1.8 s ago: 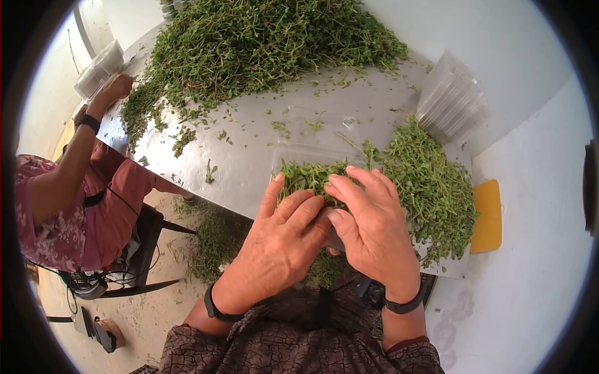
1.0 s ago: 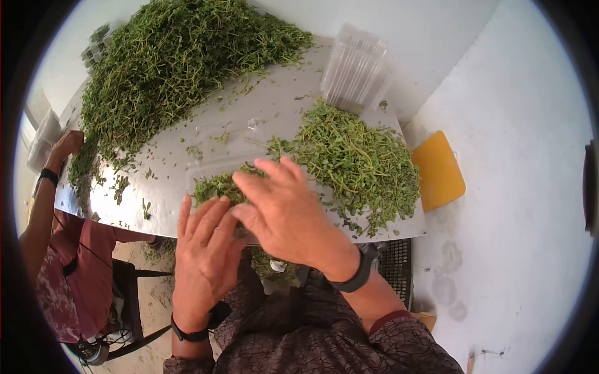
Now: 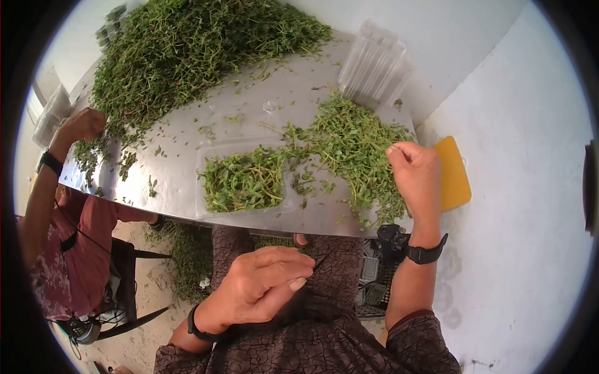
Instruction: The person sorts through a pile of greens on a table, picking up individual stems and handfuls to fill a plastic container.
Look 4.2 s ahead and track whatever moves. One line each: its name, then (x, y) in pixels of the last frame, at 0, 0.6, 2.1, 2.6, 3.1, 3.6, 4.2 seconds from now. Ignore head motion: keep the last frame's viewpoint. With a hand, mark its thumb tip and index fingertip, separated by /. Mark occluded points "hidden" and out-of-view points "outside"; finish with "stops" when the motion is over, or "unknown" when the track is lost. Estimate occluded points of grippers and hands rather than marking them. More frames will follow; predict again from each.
handful of leafy green stems: hidden hidden (368, 213) (335, 232) (289, 246) (274, 289) (272, 282)
left hand: (299, 284)/(307, 274) (303, 286)/(310, 282) (323, 208)/(339, 187) (348, 263)/(335, 214) (288, 256)/(296, 240) (282, 295)/(285, 287) (278, 287)/(281, 291)
right hand: (389, 150)/(392, 161) (380, 153)/(386, 156) (380, 193)/(374, 192) (337, 233)/(326, 245) (309, 269)/(289, 262) (288, 291)/(274, 266) (294, 286)/(283, 266)

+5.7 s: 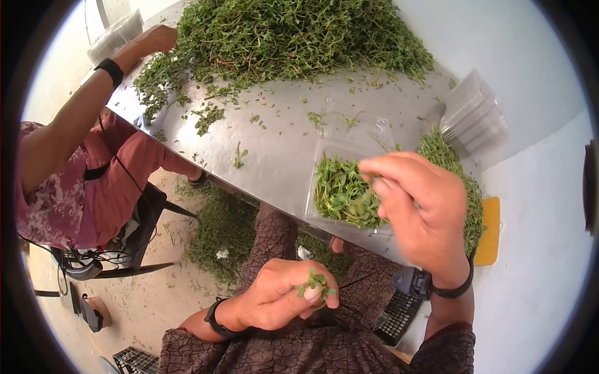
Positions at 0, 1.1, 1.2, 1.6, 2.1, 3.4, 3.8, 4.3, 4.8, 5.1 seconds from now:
handful of leafy green stems: (316, 284) (337, 302) (339, 302) (355, 291) (342, 198) hidden hidden (367, 329) (288, 234) (278, 215)
left hand: (317, 286)/(332, 299) (343, 297)/(362, 294) (346, 297)/(362, 295) (354, 295)/(358, 300) (333, 206)/(346, 194) (348, 311)/(341, 313) (350, 315)/(344, 317) (356, 328)/(353, 328) (280, 235)/(302, 243) (276, 217)/(298, 210)
right hand: (381, 186)/(367, 169) (352, 307)/(354, 288) (357, 303)/(359, 290) (365, 300)/(373, 290) (386, 287)/(392, 281) (358, 316)/(359, 307) (361, 315)/(363, 311) (367, 302)/(369, 297) (371, 187)/(373, 150) (392, 203)/(398, 172)

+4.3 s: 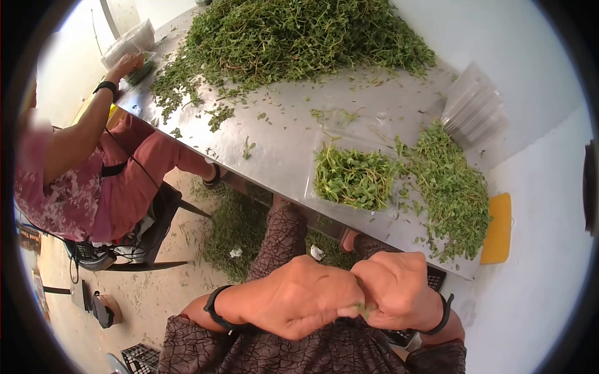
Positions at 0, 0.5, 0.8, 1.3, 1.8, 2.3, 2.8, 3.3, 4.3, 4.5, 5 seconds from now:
handful of leafy green stems: (361, 308) (283, 206) (274, 189) hidden hidden hidden hidden hidden hidden hidden hidden
left hand: (348, 303)/(346, 305) (275, 206)/(297, 216) (271, 189)/(292, 186) (330, 199)/(361, 154) (328, 235)/(328, 196) (325, 212)/(341, 190) (313, 204)/(326, 177) (333, 216)/(340, 186) (310, 211)/(318, 182) (305, 210)/(314, 182) (351, 225)/(351, 190)
right hand: (364, 282)/(364, 275) (363, 168)/(360, 132) (385, 183)/(388, 153) (409, 207)/(414, 186) (385, 209)/(381, 186) (366, 217)/(359, 198) (368, 206)/(367, 174) (353, 195)/(359, 163) (332, 164)/(336, 139) (336, 166)/(340, 140) (416, 191)/(416, 154)

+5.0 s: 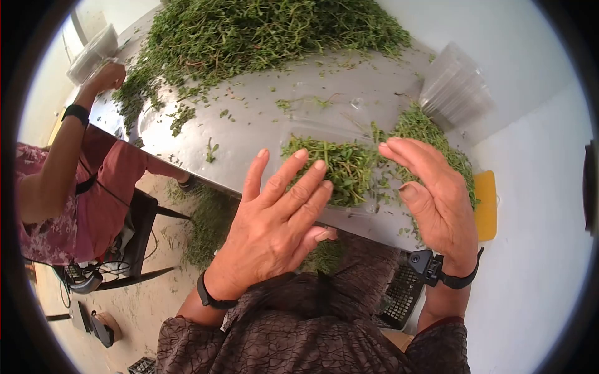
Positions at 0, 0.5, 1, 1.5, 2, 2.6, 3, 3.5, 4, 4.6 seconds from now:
leafy green sprig: hidden hidden hidden hidden (445, 190) (388, 147) hidden hidden hidden hidden
left hand: (326, 227)/(324, 188) (325, 246)/(323, 217) (336, 280)/(352, 271) (340, 283)/(352, 276) (337, 286)/(349, 279) (329, 279)/(340, 269) (331, 276)/(340, 268) (335, 282)/(351, 276) stops
right hand: (396, 188)/(395, 144) (450, 213)/(454, 190) (433, 210)/(434, 200) (438, 212)/(432, 191) (449, 198)/(448, 189) (402, 164)/(404, 153) (419, 199)/(427, 190) (412, 216)/(417, 219) (468, 206)/(468, 209) (465, 205)/(464, 207)

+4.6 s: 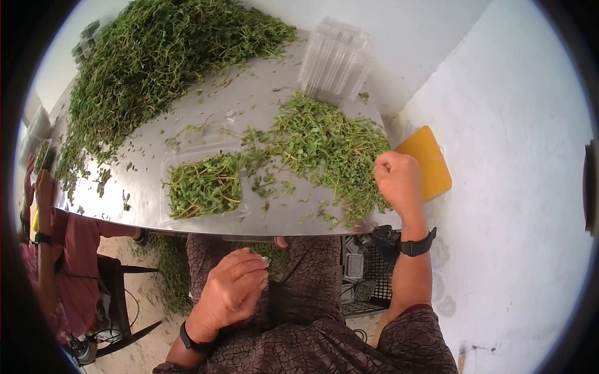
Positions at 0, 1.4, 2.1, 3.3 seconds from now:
small green stem: hidden (367, 145) (299, 142) hidden
right hand: (377, 167)/(378, 169) (371, 153)/(373, 152) (296, 154)/(292, 146) (337, 193)/(346, 188)

